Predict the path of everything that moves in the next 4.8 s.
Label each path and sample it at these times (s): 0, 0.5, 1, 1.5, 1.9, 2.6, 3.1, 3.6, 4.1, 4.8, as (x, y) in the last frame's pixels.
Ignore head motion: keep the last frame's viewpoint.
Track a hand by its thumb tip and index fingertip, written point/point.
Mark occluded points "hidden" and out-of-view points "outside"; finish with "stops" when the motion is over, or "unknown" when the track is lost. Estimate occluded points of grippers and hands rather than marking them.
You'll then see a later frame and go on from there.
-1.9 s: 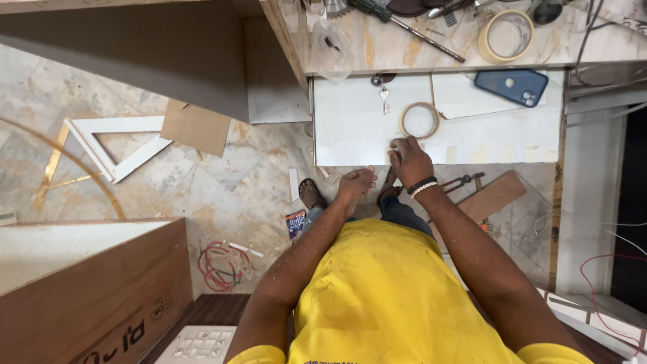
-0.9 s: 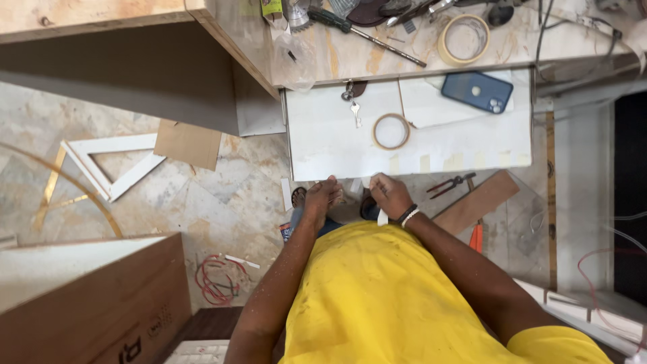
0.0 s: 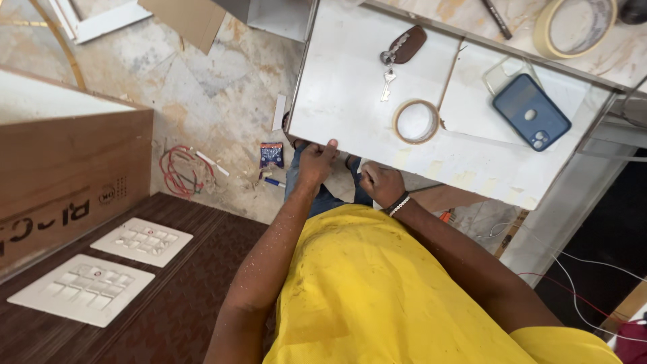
bunch of masking tape strips: (365, 173) (368, 172) (380, 192) (419, 157) (415, 159) (396, 182) (422, 193) (448, 205) (458, 173) (449, 168)
left hand: (335, 141)/(334, 152) (337, 139)/(342, 151) (341, 144)/(351, 153) (377, 154)/(377, 162) (379, 155)/(382, 162) (376, 153)/(379, 162) (365, 152)/(368, 157) (399, 163)/(403, 166) (434, 178)/(430, 185) (433, 181)/(431, 183)
right hand: (363, 175)/(366, 172) (367, 177)/(367, 173) (376, 186)/(382, 190) (412, 156)/(417, 143) (407, 159)/(412, 156) (395, 188)/(400, 190) (393, 179)/(400, 179) (450, 189)/(446, 185) (450, 174)/(454, 161) (444, 173)/(450, 164)

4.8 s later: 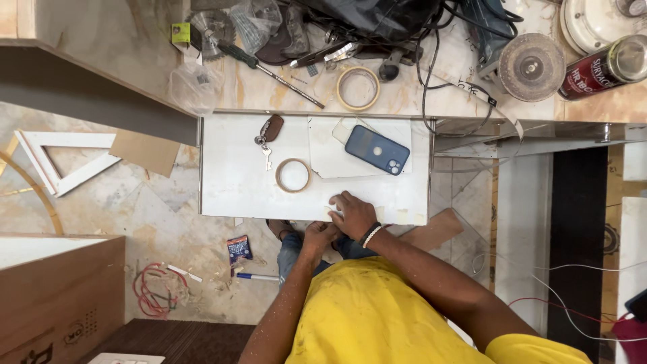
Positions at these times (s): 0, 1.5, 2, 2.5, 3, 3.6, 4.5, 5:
bunch of masking tape strips: (334, 208) (347, 251) (366, 215) (363, 210) (364, 215) (368, 244) (354, 256) (389, 240)
left hand: (337, 225)/(338, 227) (306, 217)/(319, 224) (312, 212)/(327, 220) (319, 209)/(332, 218) (325, 212)/(333, 219) (324, 217)/(331, 223) (336, 226)/(342, 231) (319, 238)/(327, 239)
right hand: (332, 214)/(334, 205) (345, 250)/(364, 248) (362, 215)/(364, 209) (360, 211)/(365, 212) (360, 217)/(367, 216) (357, 220)/(364, 224) (348, 241)/(359, 241) (389, 212)/(384, 211)

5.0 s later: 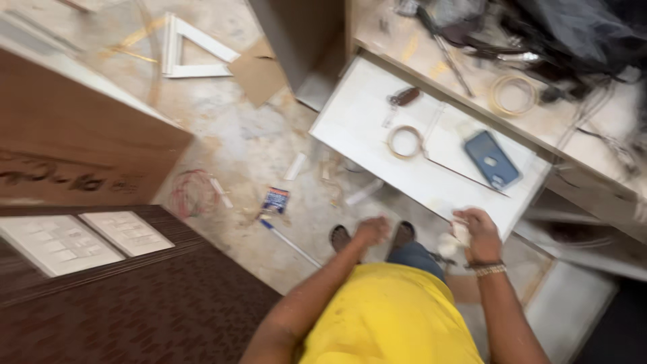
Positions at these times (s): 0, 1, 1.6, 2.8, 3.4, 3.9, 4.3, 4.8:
bunch of masking tape strips: (455, 240) (468, 214) (460, 231) (444, 245) (444, 252) (440, 254) (438, 255) (433, 251)
left hand: (382, 211)/(385, 217) (437, 215)/(432, 221) (436, 205)/(437, 198) (434, 201)/(427, 197) (422, 215)/(415, 219) (422, 205)/(416, 209) (416, 212)/(412, 207) (400, 214)/(398, 212)
right hand: (468, 215)/(464, 212) (457, 214)/(465, 209) (449, 226)/(452, 227) (448, 215)/(432, 223) (444, 219)/(439, 229) (441, 220)/(437, 232) (440, 221)/(435, 233) (435, 223)/(435, 229)

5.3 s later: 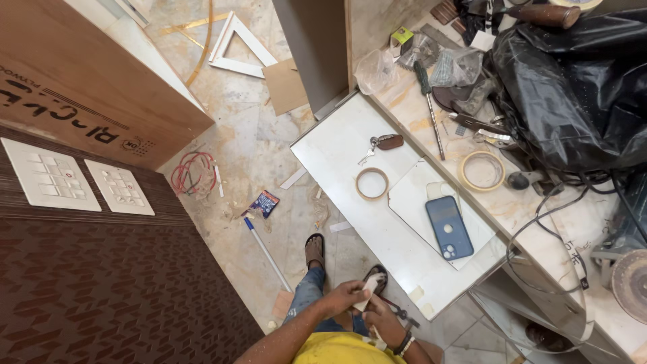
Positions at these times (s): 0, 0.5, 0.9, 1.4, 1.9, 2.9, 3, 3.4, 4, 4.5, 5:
bunch of masking tape strips: (368, 297) (392, 303) (406, 300) (388, 294) (428, 288) (426, 298) (427, 294) (413, 301) (433, 317) (434, 309) (421, 323)
left hand: (367, 292)/(368, 291) (378, 283)/(381, 260) (391, 267)/(400, 273) (368, 235)/(405, 250) (406, 264)/(412, 279) (404, 277)/(398, 284) (403, 278)/(397, 287) (403, 280)/(399, 292) (405, 303)/(403, 307) (402, 296)/(398, 295) (358, 299)/(353, 296)
right hand: (365, 311)/(360, 294) (398, 266)/(389, 266) (410, 278)/(405, 265) (371, 310)/(383, 281) (438, 270)/(433, 260) (418, 297)/(422, 286) (422, 295)/(428, 287) (408, 308)/(411, 309) (420, 316)/(427, 312) (428, 311)/(437, 306) (417, 321)/(423, 323)

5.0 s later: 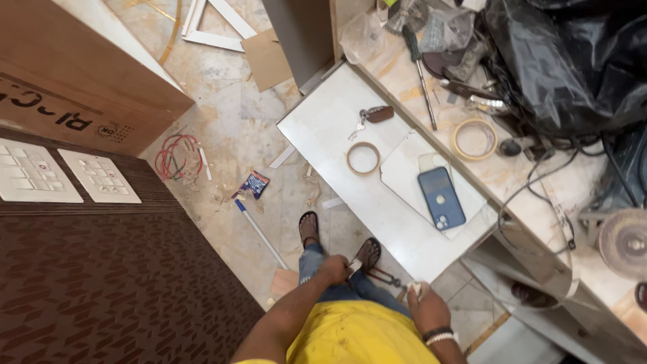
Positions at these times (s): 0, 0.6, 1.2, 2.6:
bunch of masking tape strips: (416, 290) (411, 303) (400, 300) (382, 275)
left hand: (353, 272)/(348, 269) (391, 262)/(388, 269) (402, 262)/(401, 261) (328, 221)/(330, 223)
right hand: (411, 288)/(417, 290) (420, 273)/(411, 280) (413, 277)/(405, 278) (399, 254)/(394, 253)

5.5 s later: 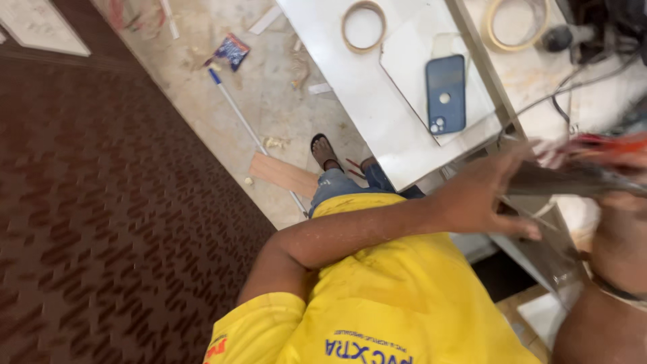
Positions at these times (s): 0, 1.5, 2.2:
metal hand plane with orange handle: (576, 172) (449, 210) (438, 196)
left hand: (538, 237)/(540, 142) (436, 107)/(404, 75) (405, 123)/(380, 87)
right hand: (626, 196)/(628, 175) (465, 211)/(443, 192) (456, 207)/(437, 187)

